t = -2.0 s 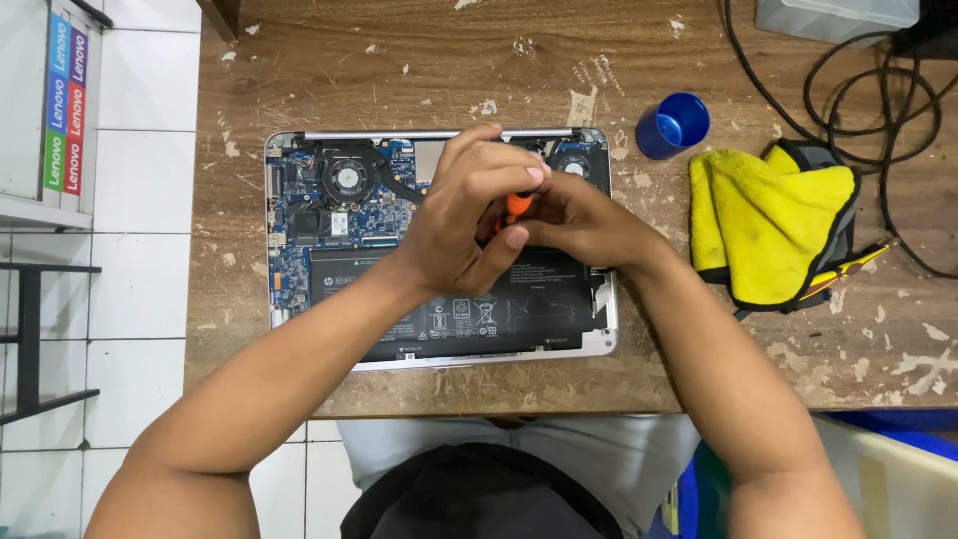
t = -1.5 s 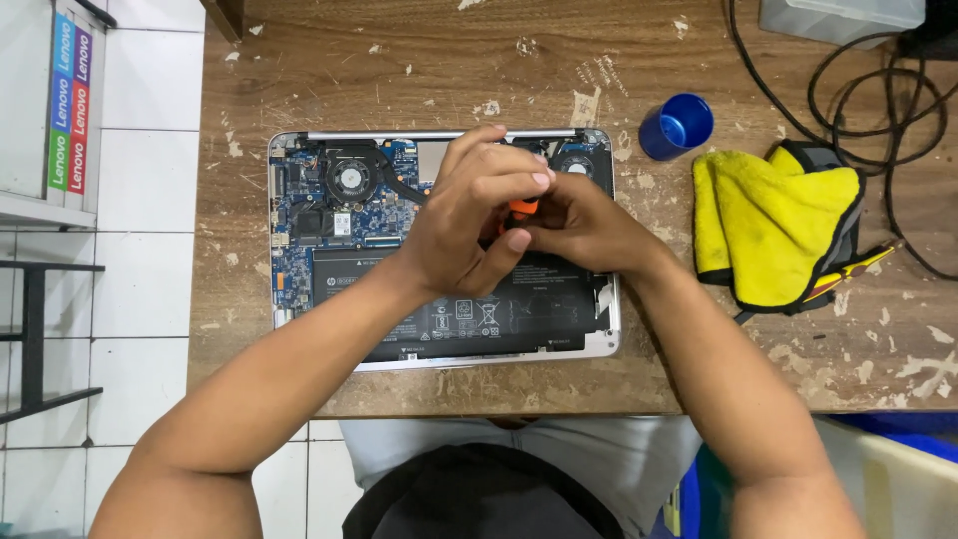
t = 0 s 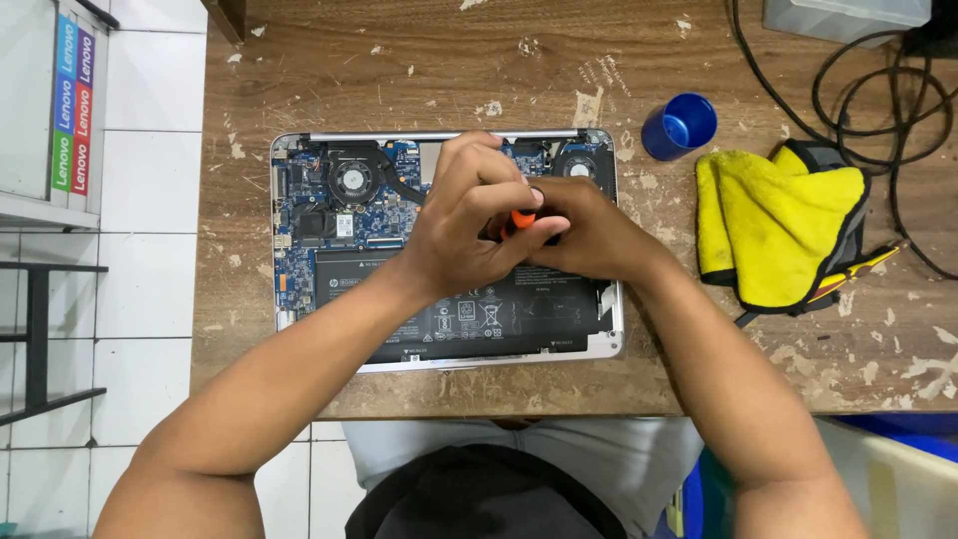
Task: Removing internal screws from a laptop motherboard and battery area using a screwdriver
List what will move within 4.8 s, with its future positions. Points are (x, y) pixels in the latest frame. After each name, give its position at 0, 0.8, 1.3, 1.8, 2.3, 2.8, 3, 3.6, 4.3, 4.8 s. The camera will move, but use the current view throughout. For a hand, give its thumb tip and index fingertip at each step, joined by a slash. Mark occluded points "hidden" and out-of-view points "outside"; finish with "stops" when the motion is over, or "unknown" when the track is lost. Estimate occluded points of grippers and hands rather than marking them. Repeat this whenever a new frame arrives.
left hand: (560, 222)/(545, 198) (555, 222)/(548, 201) (556, 221)/(556, 200) (552, 223)/(563, 204) (540, 228)/(543, 199) (560, 227)/(540, 189) (529, 214)/(551, 191) (531, 217)/(541, 191) (535, 215)/(559, 196) (554, 239)/(545, 202)

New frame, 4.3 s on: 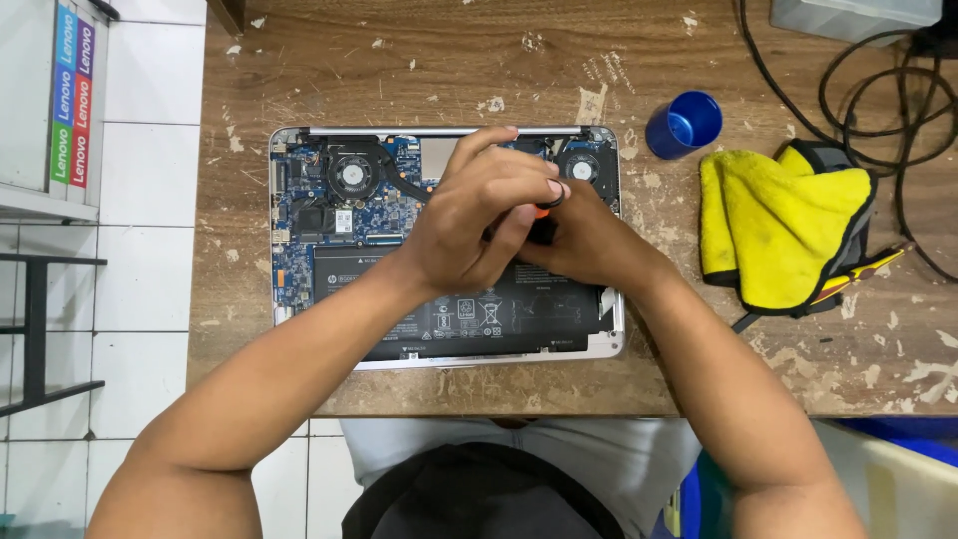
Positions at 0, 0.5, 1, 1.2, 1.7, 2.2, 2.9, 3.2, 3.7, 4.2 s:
orange and black screwdriver: (539, 211) (520, 218) (523, 216) stops
left hand: (538, 213)/(563, 194) (556, 237)/(548, 199) (533, 235)/(544, 205) (530, 233)/(546, 202) (527, 234)/(546, 198) (526, 235)/(545, 196) (520, 234)/(544, 197) (516, 225)/(546, 197) (562, 221)/(553, 198) (544, 217)/(553, 202)

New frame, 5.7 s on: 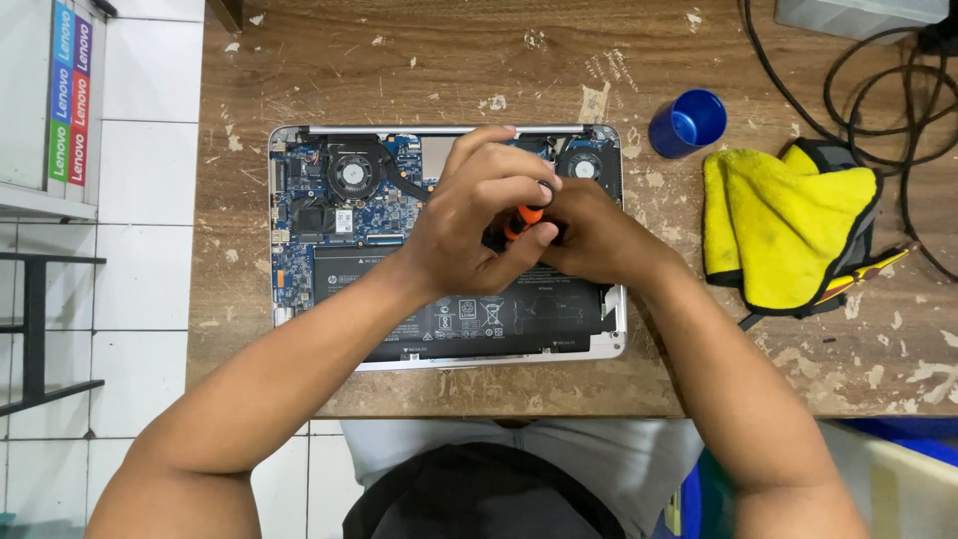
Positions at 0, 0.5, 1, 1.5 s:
orange and black screwdriver: (525, 216) (528, 217) (537, 201) (526, 180)
left hand: (560, 229)/(553, 200) (567, 225)/(552, 192) (555, 210)/(563, 176) (537, 195)/(528, 167)
right hand: (515, 237)/(506, 221) (512, 239)/(505, 223) (515, 242)/(513, 220) (522, 221)/(507, 198)

